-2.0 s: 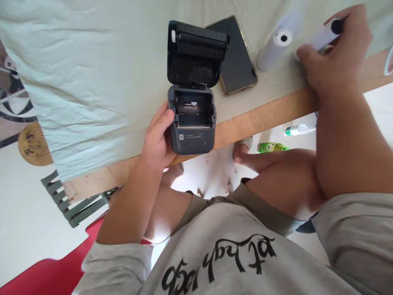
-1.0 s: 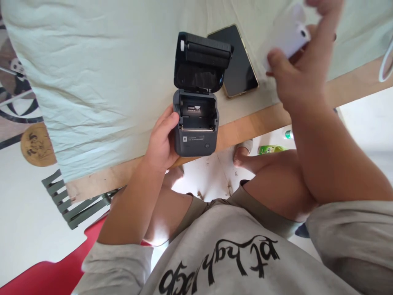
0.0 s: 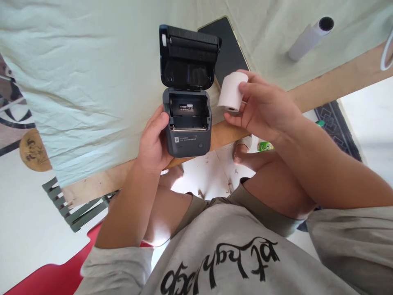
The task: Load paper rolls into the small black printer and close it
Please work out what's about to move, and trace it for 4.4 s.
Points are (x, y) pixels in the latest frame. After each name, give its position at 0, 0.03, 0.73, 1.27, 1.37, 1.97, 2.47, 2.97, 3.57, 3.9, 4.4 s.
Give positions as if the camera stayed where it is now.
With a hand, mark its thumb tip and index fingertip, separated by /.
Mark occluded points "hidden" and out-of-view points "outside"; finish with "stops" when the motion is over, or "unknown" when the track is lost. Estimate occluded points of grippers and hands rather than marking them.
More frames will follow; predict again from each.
small black printer: (189, 113) (189, 113) (188, 115) (184, 122) (184, 123) (184, 114) (189, 117) (183, 123) (185, 123) (183, 121) (184, 116)
white paper roll with narrow core: (232, 92) (234, 93) (258, 89) (188, 106) (190, 107) (185, 125) (191, 131) (189, 148) (190, 142) (186, 140) (184, 121)
left hand: (165, 106)/(181, 105) (164, 106)/(181, 105) (164, 107)/(181, 105) (167, 111)/(178, 108) (165, 111)/(177, 106) (166, 118)/(169, 96) (186, 141)/(164, 91) (172, 126)/(173, 109) (154, 106)/(176, 109) (150, 105)/(171, 110) (159, 110)/(171, 103)
right hand: (234, 83)/(238, 75) (236, 82)/(237, 77) (239, 100)/(255, 74) (198, 115)/(190, 104) (200, 115)/(192, 110) (191, 130)/(193, 137) (238, 65)/(233, 31) (189, 135)/(182, 92) (195, 118)/(186, 90) (193, 134)/(183, 81) (200, 80)/(219, 95)

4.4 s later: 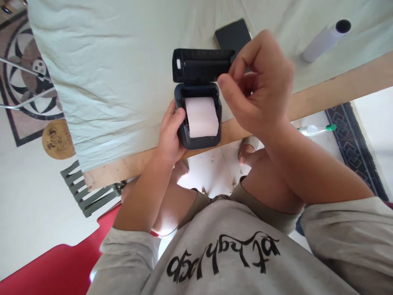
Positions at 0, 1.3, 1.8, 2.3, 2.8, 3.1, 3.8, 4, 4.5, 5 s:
small black printer: (200, 110) (201, 108) (204, 106) (205, 106) (203, 106) (201, 112) (204, 110) (204, 112) (202, 118) (204, 117)
white paper roll with narrow core: (201, 113) (290, 38) (281, 43) stops
white paper roll with wide black core: (325, 41) (325, 41) (325, 41) (373, 17) (239, 81) (204, 104) (205, 121) (205, 122) (204, 139) (206, 134)
left hand: (180, 102)/(189, 98) (184, 101)/(195, 102) (186, 102)/(197, 103) (187, 100)/(197, 102) (186, 102)/(197, 103) (188, 104)/(195, 101) (202, 126)/(193, 96) (202, 126)/(193, 99) (200, 116)/(195, 103) (182, 104)/(194, 99)
right hand: (222, 74)/(238, 89) (261, 65)/(271, 45) (329, 51)/outside (335, 45)/outside (233, 106)/(219, 69) (211, 106)/(209, 107) (224, 80)/(220, 74) (237, 55)/(229, 62) (206, 126)/(202, 93) (207, 122)/(203, 95)

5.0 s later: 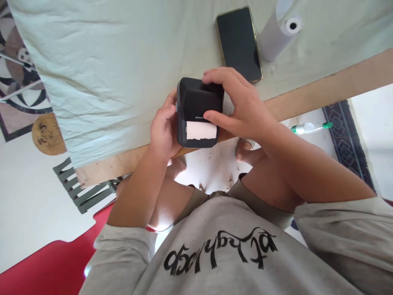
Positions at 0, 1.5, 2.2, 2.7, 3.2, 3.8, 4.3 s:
small black printer: (200, 112) (198, 109) (200, 103) (200, 104) (200, 103) (202, 109) (200, 103)
white paper roll with narrow core: (278, 37) (278, 37) (278, 37) (278, 37) (290, 20) (244, 89) (251, 90)
white paper roll with wide black core: (201, 130) (201, 112) hidden hidden (329, 25) stops
left hand: (175, 98)/(189, 93) (185, 107)/(191, 91) (184, 104)/(190, 92) stops
right hand: (203, 118)/(199, 89) (209, 116)/(204, 105) unknown

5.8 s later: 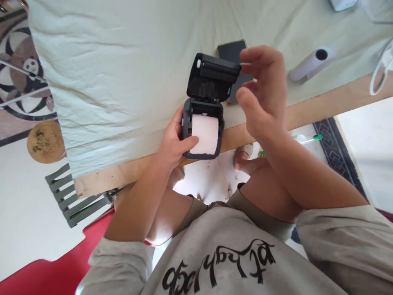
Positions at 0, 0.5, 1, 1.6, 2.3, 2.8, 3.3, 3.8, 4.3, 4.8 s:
small black printer: (204, 120) (204, 127) (202, 128) (204, 127) (205, 121) (203, 119) (199, 116) (190, 104) stops
white paper roll with narrow core: (204, 131) (203, 148) (203, 145) (203, 144) (206, 125) (244, 112) (247, 107) (215, 139) (197, 136) (213, 123)
left hand: (202, 134)/(195, 105) (194, 129)/(195, 108) (174, 106)/(195, 110) (181, 107)/(193, 113) (190, 113)/(199, 115) (186, 112)/(195, 113) (196, 121)/(184, 97) (225, 174)/(220, 155) (205, 150)/(205, 115) (190, 139)/(206, 113)
right hand: (240, 90)/(242, 66) (207, 133)/(202, 104) (207, 131)/(203, 99) (209, 139)/(210, 106) (210, 124)/(206, 118) (239, 124)/(234, 95) (245, 117)/(241, 102) (217, 144)/(210, 127) (200, 150)/(203, 115) (217, 129)/(215, 104)

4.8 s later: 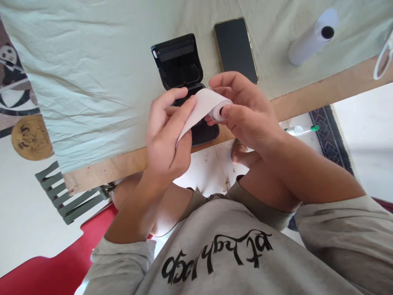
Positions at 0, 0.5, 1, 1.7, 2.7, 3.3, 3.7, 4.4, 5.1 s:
white paper roll with narrow core: (210, 107) (214, 100) (207, 124) (203, 129) (201, 134) (277, 26) (273, 37) stops
white paper roll with wide black core: (311, 44) (311, 44) (311, 44) (311, 44) (311, 44) (311, 44) (311, 44) (322, 34) (211, 130)
left hand: (185, 126)/(202, 96) (212, 163)/(213, 132) (190, 146)/(201, 115) (214, 152)/(208, 104) (211, 150)/(192, 118) (178, 137)/(157, 153) (184, 147)/(161, 164) (190, 141)/(171, 160) (225, 165)/(214, 145)
right hand: (215, 113)/(211, 87) (213, 120)/(211, 93) (211, 133)/(212, 110) (211, 132)/(207, 113) (211, 131)/(203, 130) (267, 47)/(277, 20) (307, 39)/outside (300, 48)/(308, 23) (208, 123)/(209, 122)

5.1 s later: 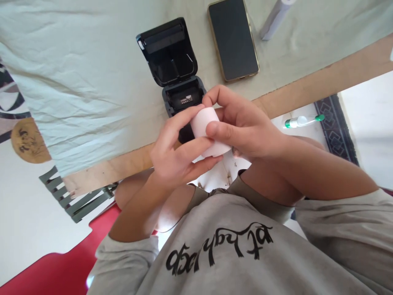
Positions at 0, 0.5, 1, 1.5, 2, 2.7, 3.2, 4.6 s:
small black printer: (182, 92) (182, 92) (182, 92) (182, 92) (182, 92) (186, 105) (187, 104) (198, 104)
white paper roll with wide black core: (208, 129) (199, 123) (195, 120) (195, 119) (204, 125) (169, 80) hidden (202, 119)
left hand: (225, 165)/(212, 145) (210, 160)/(193, 131) (200, 141)/(187, 123) (208, 147)/(180, 104) (213, 162)/(192, 108) (179, 109)/(176, 104) (167, 112)/(169, 95) (203, 126)/(180, 89)
right hand: (202, 125)/(206, 120) (201, 142)/(200, 108) (207, 143)/(206, 135) (203, 145)/(198, 96) (203, 144)/(203, 103) (189, 65)/(178, 74) (195, 67)/(185, 49) (228, 75)/(227, 9)

